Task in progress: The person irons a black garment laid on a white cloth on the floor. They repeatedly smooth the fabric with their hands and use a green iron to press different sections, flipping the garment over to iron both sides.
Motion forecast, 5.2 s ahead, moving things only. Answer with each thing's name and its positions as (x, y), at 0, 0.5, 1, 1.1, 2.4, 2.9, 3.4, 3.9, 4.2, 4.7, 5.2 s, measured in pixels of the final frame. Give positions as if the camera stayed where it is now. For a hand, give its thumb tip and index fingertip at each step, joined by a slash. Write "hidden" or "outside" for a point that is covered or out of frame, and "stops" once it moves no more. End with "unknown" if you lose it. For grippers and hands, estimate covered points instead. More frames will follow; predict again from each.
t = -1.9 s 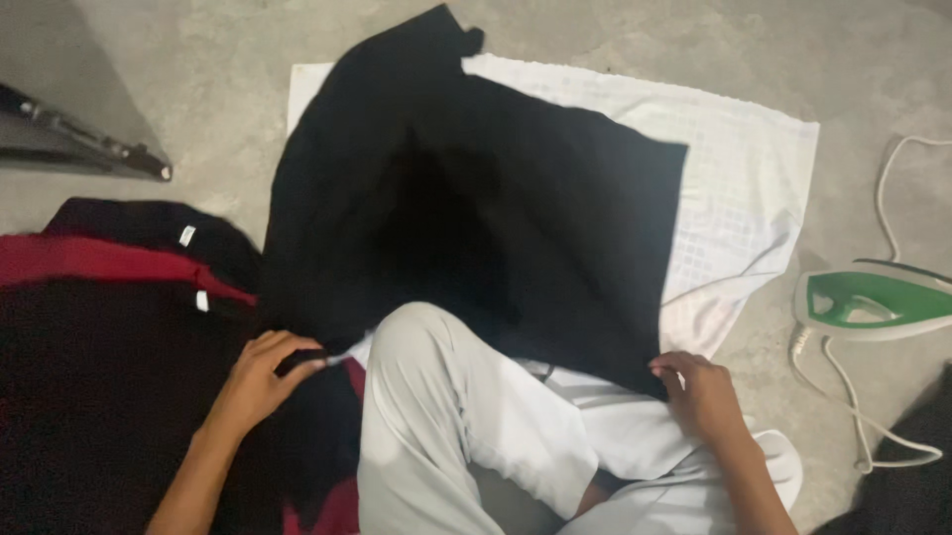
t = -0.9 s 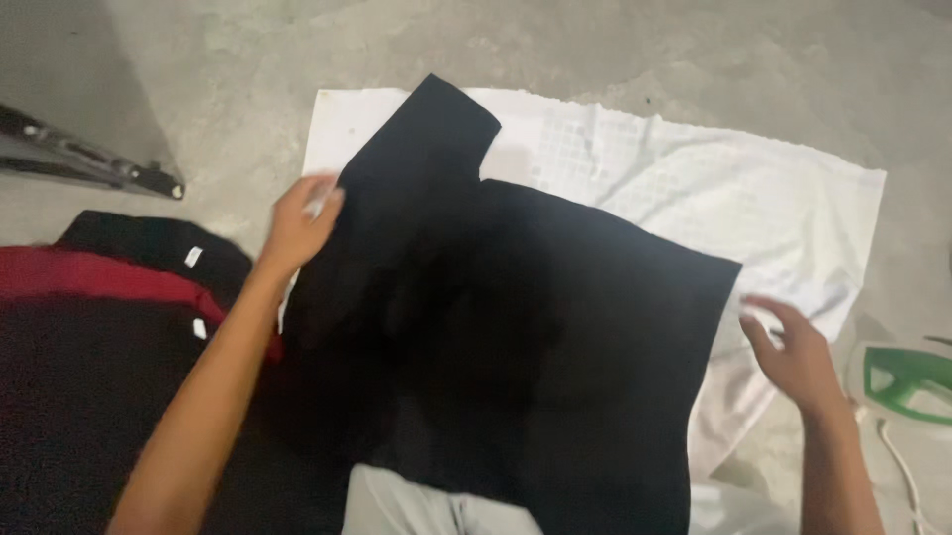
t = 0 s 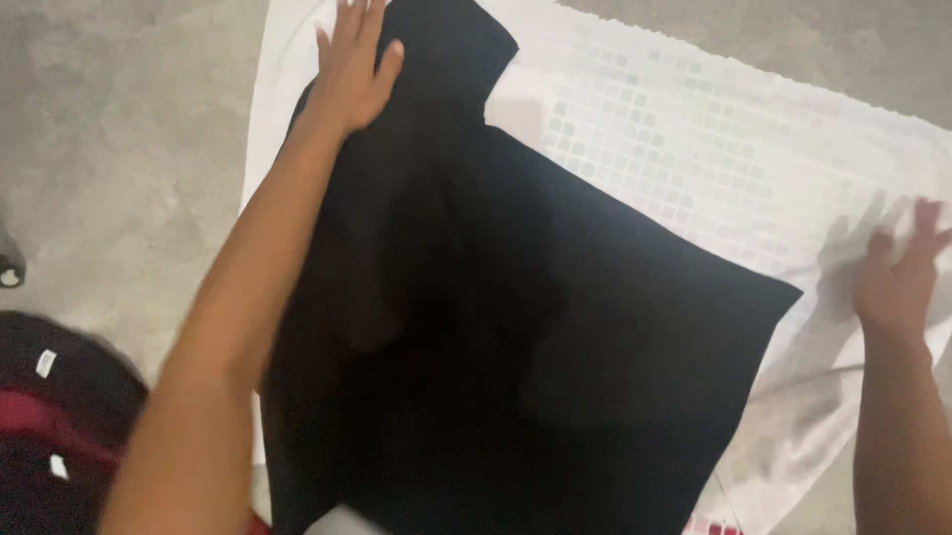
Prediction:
black T-shirt: (491, 334) (488, 314) (471, 332) (461, 338) (472, 362) (486, 381) (511, 371) (511, 378) (511, 378) (507, 360) (487, 349)
left hand: (396, 44)/outside (276, 418)/(240, 404) (206, 379)/(199, 383) (178, 375)/(165, 374) (190, 420)/(181, 409) (231, 437)/(215, 404) (348, 258)/(332, 215) (331, 293)/(312, 248) (378, 255)/(359, 252) (498, 127)/(493, 123) (403, 275)/(376, 225)
right hand: (887, 233)/(927, 203) outside (799, 514)/(784, 496) (874, 518)/(846, 503) outside (801, 438)/(802, 428) (804, 289)/(814, 301) (716, 397)/(754, 350) (728, 408)/(774, 367) (716, 397)/(760, 357) (731, 401)/(789, 367)

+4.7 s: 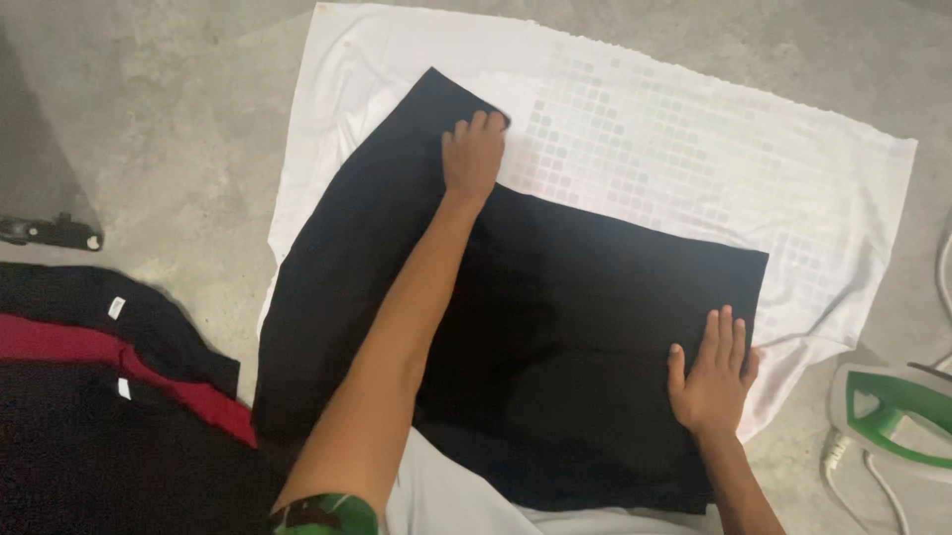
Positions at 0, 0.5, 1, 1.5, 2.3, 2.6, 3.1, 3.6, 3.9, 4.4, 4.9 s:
black T-shirt: (506, 327) (488, 316) stops
green and white iron: (897, 419) (897, 419) (897, 419) (918, 383) (574, 342) (651, 322) (630, 312) (633, 332) (718, 299) (733, 305) (627, 316)
left hand: (496, 135)/(493, 131) (421, 247)/(400, 209) (431, 270)/(406, 224) (379, 321)/(375, 281) (368, 327)/(365, 286) (365, 322)/(364, 281) (366, 319)/(364, 276) (366, 320)/(364, 278) (365, 321)/(365, 279) (366, 321)/(365, 279) (369, 283)/(364, 274)
right hand: (675, 348)/(712, 316) (688, 351)/(736, 323) (930, 489)/(949, 503) (930, 402)/outside (544, 347)/(578, 336) (625, 299)/(665, 309) (601, 307)/(645, 302) (616, 333)/(653, 325) (702, 265)/(742, 283) (720, 269)/(760, 289) (601, 311)/(636, 308)

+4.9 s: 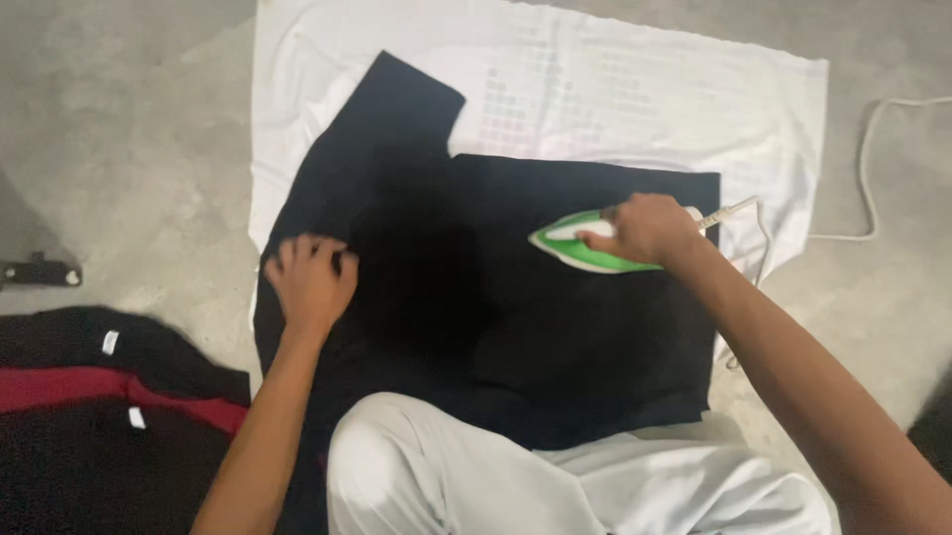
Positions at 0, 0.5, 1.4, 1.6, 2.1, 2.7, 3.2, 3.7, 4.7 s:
green and white iron: (602, 241) (607, 227) (514, 194) (489, 247) (639, 245) (667, 269) (570, 249) (501, 225) (352, 229)
left hand: (348, 258)/(341, 251) (420, 133)/(417, 105) (330, 290)/(310, 253) (328, 295)/(309, 256) (329, 294)/(312, 255) (330, 293)/(312, 255) (325, 295)/(305, 254) (323, 290)/(294, 250) (299, 309)/(283, 271)
right hand: (579, 237)/(610, 232) (581, 201)/(612, 213) (489, 161)/(532, 168) (462, 257)/(494, 240) (622, 250)/(648, 237) (653, 292)/(673, 269) (547, 240)/(586, 236) (472, 199)/(516, 206) (312, 206)/(362, 205)

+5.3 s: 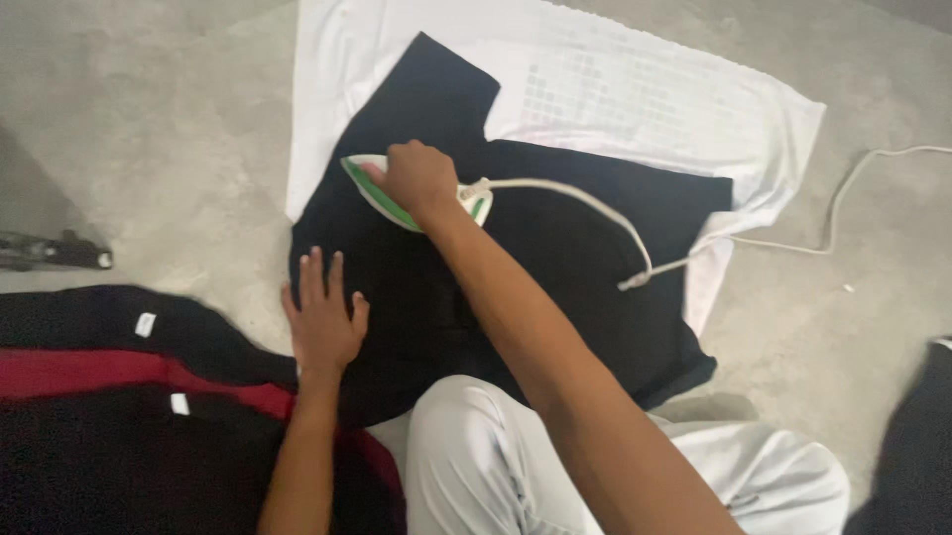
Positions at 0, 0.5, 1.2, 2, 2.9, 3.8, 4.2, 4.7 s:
green and white iron: (409, 193) (406, 212) (436, 223) (860, 312) (820, 280) (446, 152) (457, 124) (468, 134)
left hand: (360, 295)/(340, 256) (355, 294)/(332, 257) (354, 297)/(337, 261) (363, 271)/(342, 271) (596, 245)/(615, 209) (388, 259)/(379, 234) stops
right hand: (365, 170)/(397, 174) (366, 206)/(401, 192) (397, 217)/(430, 206) (832, 282)/(863, 307) (808, 250)/(847, 279) (409, 141)/(439, 129) (422, 94)/(463, 96) (430, 108)/(469, 105)

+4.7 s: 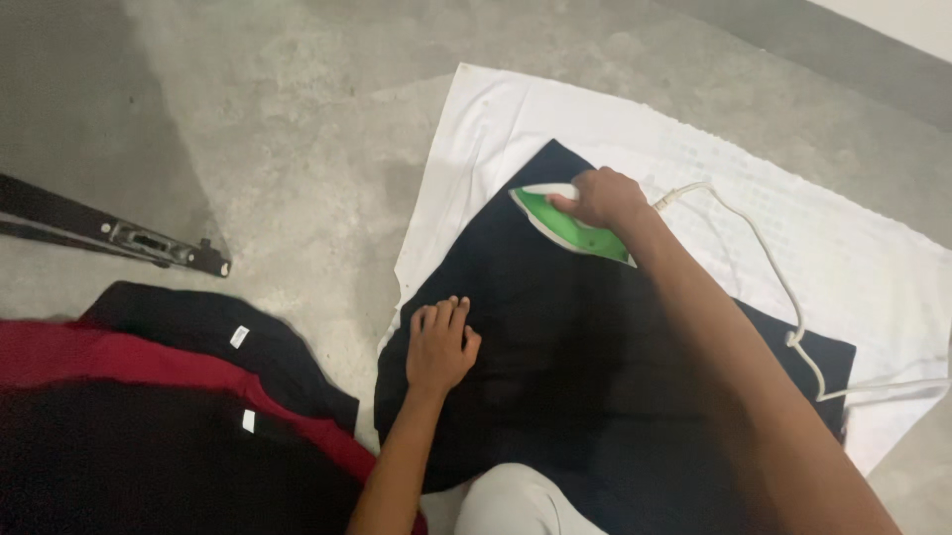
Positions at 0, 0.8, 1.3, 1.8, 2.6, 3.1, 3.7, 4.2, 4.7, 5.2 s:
green and white iron: (574, 223) (586, 186) (586, 214) (547, 211) (840, 410) outside (936, 506) (829, 463) (676, 388) (671, 371)
left hand: (468, 327)/(465, 303) (468, 329)/(465, 304) (468, 326)/(465, 304) (469, 325)/(466, 301) (466, 325)/(461, 279) (736, 430)/(766, 405) (744, 390)/(760, 372) (544, 208)/(539, 179) (478, 344)/(463, 305) (469, 340)/(459, 301)
right hand: (545, 194)/(580, 196) (568, 153)/(598, 161) (564, 206)/(589, 193) (518, 206)/(547, 195) (819, 381)/(854, 398) outside outside (832, 446)/(862, 472) (652, 378)/(680, 374) (651, 369)/(676, 361)

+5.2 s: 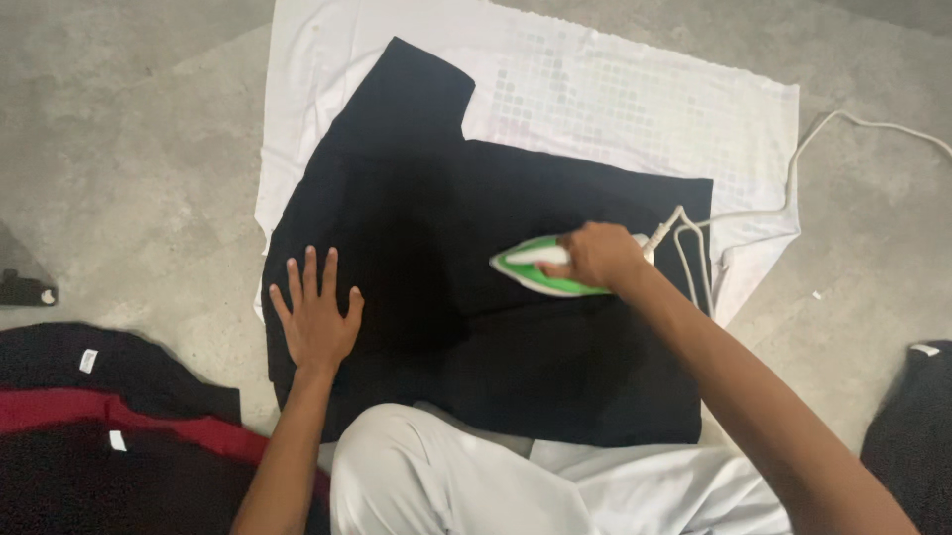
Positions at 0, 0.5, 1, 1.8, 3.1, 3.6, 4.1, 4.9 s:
green and white iron: (562, 265) (504, 227) (417, 226) (560, 292) (538, 251) (423, 240) (376, 227) (644, 292)
left hand: (356, 291)/(335, 253) (352, 291)/(329, 251) (356, 288)/(331, 250) (350, 294)/(324, 257) (348, 293)/(323, 254) (347, 293)/(298, 256) stops
right hand: (541, 267)/(566, 255) (468, 208)/(507, 210) (379, 217)/(419, 208) (536, 295)/(568, 287) (535, 249)/(551, 235) (376, 223)/(421, 219) (327, 210)/(369, 206) (623, 281)/(651, 275)

